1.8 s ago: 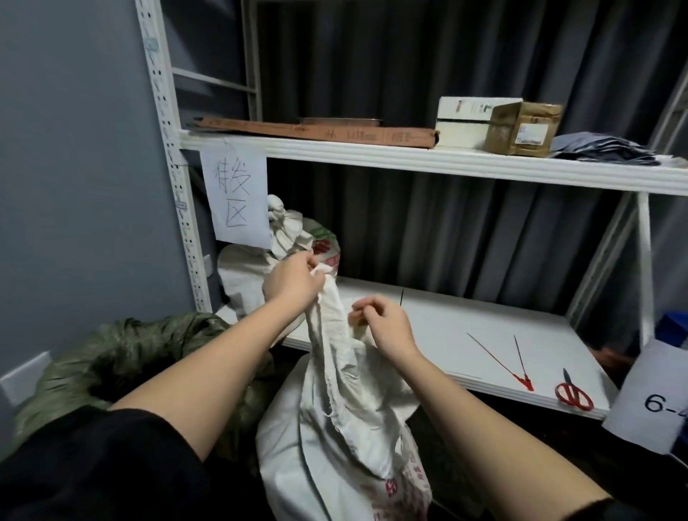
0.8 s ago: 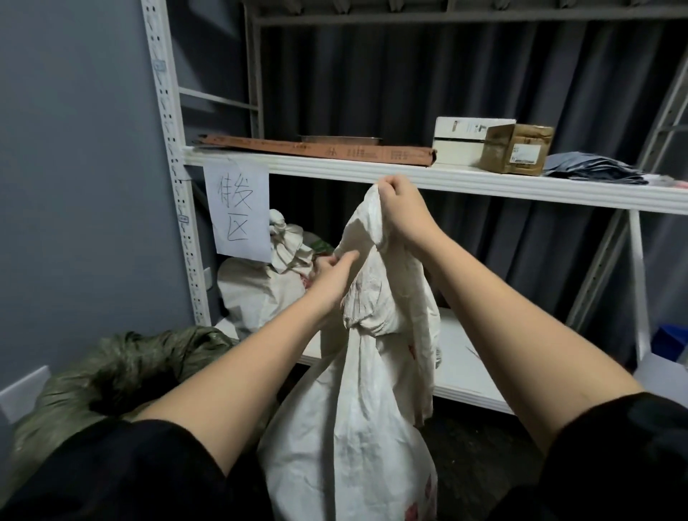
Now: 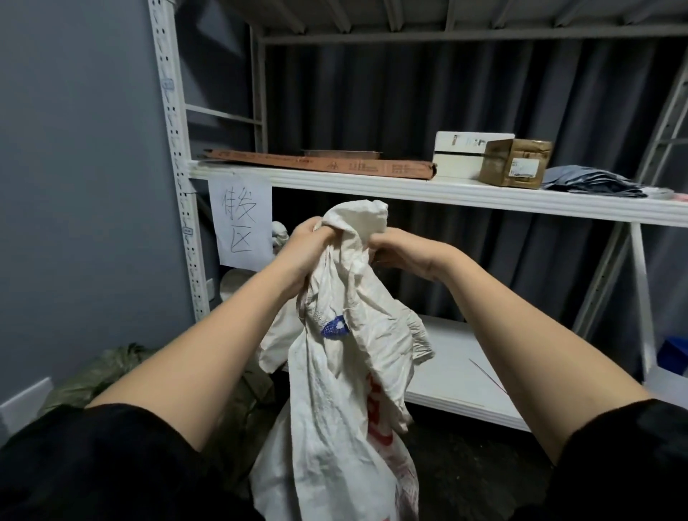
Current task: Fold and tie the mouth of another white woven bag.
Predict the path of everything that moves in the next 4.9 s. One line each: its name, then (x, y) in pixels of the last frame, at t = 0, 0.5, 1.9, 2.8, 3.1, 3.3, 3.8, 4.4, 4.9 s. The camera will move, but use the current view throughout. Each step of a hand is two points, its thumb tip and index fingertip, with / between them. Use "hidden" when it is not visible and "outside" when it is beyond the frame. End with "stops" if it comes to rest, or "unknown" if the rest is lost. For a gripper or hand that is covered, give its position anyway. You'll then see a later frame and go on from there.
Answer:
white woven bag with red print and blue logo: (344, 376) (382, 348) (384, 340) (387, 343) (382, 341) (383, 341) (385, 340) (404, 334) (399, 334)
left hand: (343, 232)/(348, 229) (384, 259)/(366, 253) (364, 227)/(359, 230) (344, 224)/(335, 223) (346, 224)/(346, 229) (343, 225)/(347, 228) (336, 216)/(329, 212) (381, 246)/(354, 245) (397, 260)/(381, 257)
right hand: (361, 250)/(352, 249) (406, 154)/(399, 172) (401, 252)/(393, 246) (419, 189)/(394, 202) (396, 265)/(388, 241) (409, 242)/(410, 248) (425, 164)/(413, 179) (434, 162)/(425, 166) (404, 165)/(413, 174)

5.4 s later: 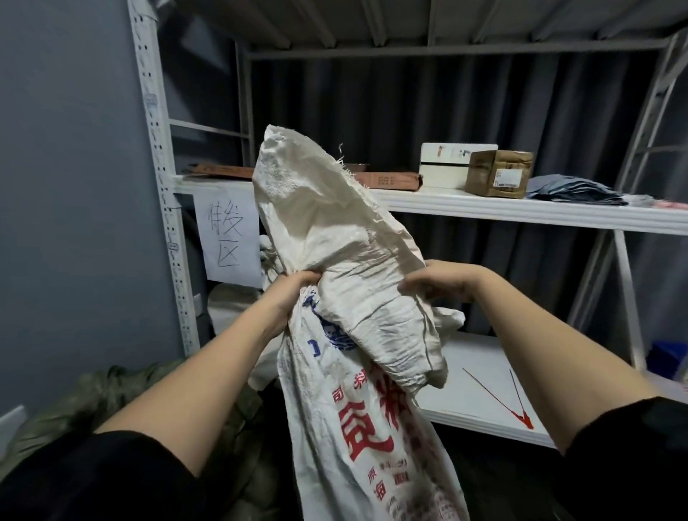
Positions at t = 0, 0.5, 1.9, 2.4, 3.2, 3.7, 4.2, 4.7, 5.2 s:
white woven bag with red print and blue logo: (355, 354) (378, 349) (384, 347) (364, 351) (380, 319) (394, 335) (396, 341) (386, 349) (390, 350)
left hand: (323, 282)/(328, 280) (360, 269)/(345, 286) (385, 268)/(376, 280) (356, 259)/(347, 266) (357, 215)/(339, 216) (402, 249)/(393, 251) (410, 246)/(391, 255) (387, 244)/(378, 253) (397, 244)/(402, 258)
right hand: (399, 291)/(397, 290) (398, 171)/(406, 168) (354, 134)/(363, 116) (398, 253)/(400, 252) (424, 170)/(428, 174) (435, 194)/(444, 215) (400, 208)/(401, 216) (388, 311)/(403, 314) (363, 299)/(371, 261)

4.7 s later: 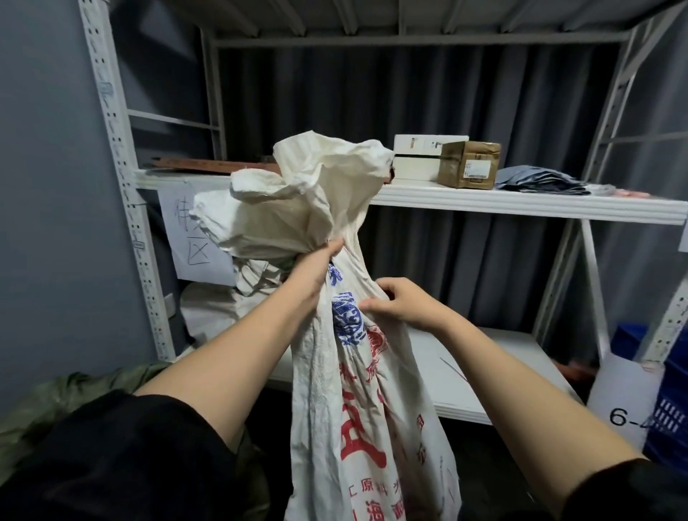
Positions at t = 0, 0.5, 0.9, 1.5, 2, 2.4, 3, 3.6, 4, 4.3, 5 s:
white woven bag with red print and blue logo: (355, 344) (358, 345) (369, 352) (344, 362) (343, 392) (352, 415) (334, 399) (343, 415) (355, 431) (348, 440) (330, 426)
left hand: (353, 237)/(347, 247) (363, 237)/(369, 251) (376, 349)/(354, 305) (347, 303)/(347, 298) (368, 356)/(346, 359) (348, 355)/(342, 324) (352, 323)/(347, 333) (367, 365)/(359, 374) (353, 354)/(356, 325) (372, 360)/(367, 329) (352, 342)/(360, 351)
right hand: (356, 306)/(371, 308) (329, 294)/(338, 255) (345, 286)/(346, 279) (358, 254)/(357, 265) (357, 294)/(323, 276) (370, 340)/(353, 319) (354, 312)/(343, 293) (363, 317)/(341, 296) (381, 369)/(371, 347) (375, 370)/(354, 322) (381, 347)/(351, 314)

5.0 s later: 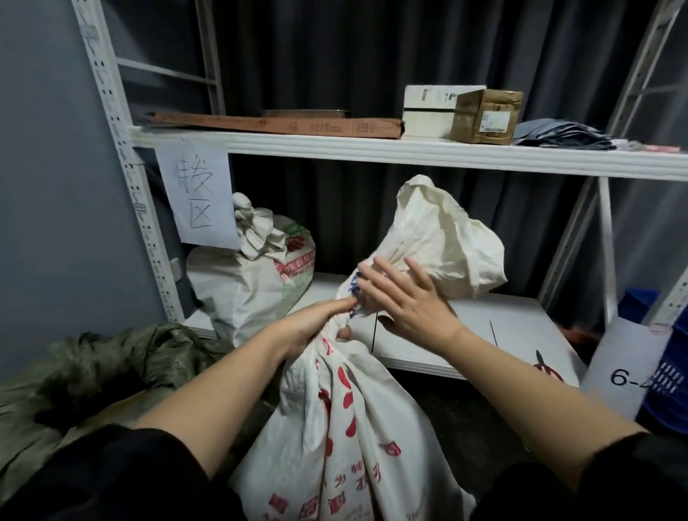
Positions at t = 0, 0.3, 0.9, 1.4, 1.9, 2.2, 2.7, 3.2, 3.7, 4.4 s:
white woven bag with red print and blue logo: (339, 381) (343, 383) (351, 394) (349, 387) (353, 389) (360, 392) (365, 376) (367, 385) (366, 384) (361, 383)
left hand: (360, 301)/(368, 310) (374, 324)/(367, 324) (383, 311)/(367, 291) (362, 294)/(363, 317) (378, 333)/(365, 325) (361, 335)/(348, 327) (362, 317)/(356, 304) (386, 347)/(369, 313) (358, 316)/(358, 309) (359, 314)/(358, 306)
right hand: (389, 307)/(359, 273) (375, 293)/(366, 279) (390, 322)/(364, 268) (391, 328)/(363, 298) (389, 275)/(384, 273) (407, 284)/(399, 267) (385, 311)/(383, 290) (368, 303)/(353, 305) (339, 356)/(359, 305) (340, 364)/(359, 330)

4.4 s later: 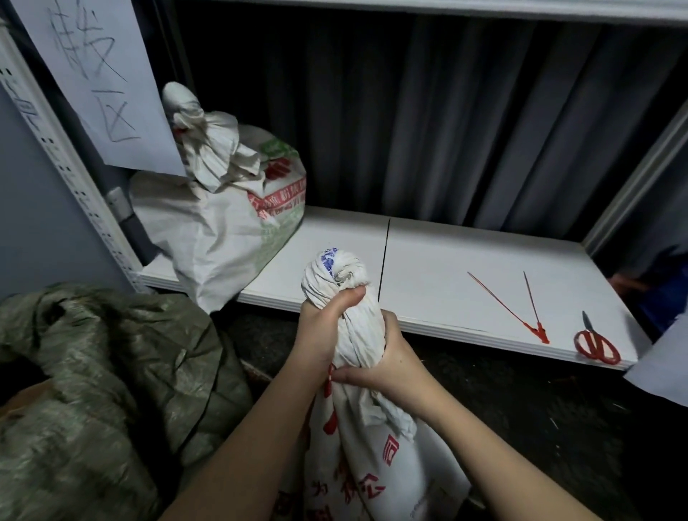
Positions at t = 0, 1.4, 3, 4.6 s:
left hand: (362, 291)/(362, 278) (364, 298)/(364, 284) (369, 291)/(367, 283) (392, 321)/(377, 292)
right hand: (329, 377)/(362, 312) (372, 353)/(360, 362) (324, 386)/(333, 320) (342, 377)/(340, 344)

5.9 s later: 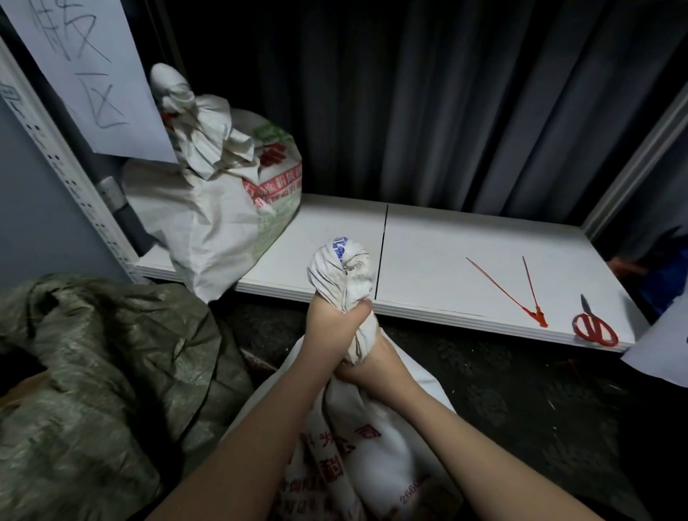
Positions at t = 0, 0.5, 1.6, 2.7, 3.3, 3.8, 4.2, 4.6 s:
white woven bag with red print and blue logo: (353, 408) (352, 401) (417, 358) (419, 355) (396, 400) (385, 394) stops
red zip tie: (505, 292) (505, 292) (510, 286) (466, 267) (351, 289) (344, 284) (350, 287) (343, 289)
left hand: (363, 298)/(354, 281) (361, 298)/(353, 280) (447, 285)/(423, 280) (437, 286)/(436, 276) (416, 304)/(413, 283) (410, 286)/(392, 270) (407, 291)/(401, 271) (402, 289)/(393, 269)
right hand: (326, 357)/(336, 325) (330, 357)/(348, 328) (522, 321)/(521, 302) (475, 280)/(466, 273) (433, 297)/(422, 299) (409, 306)/(400, 297) (442, 293)/(442, 299) (418, 287)/(409, 278)

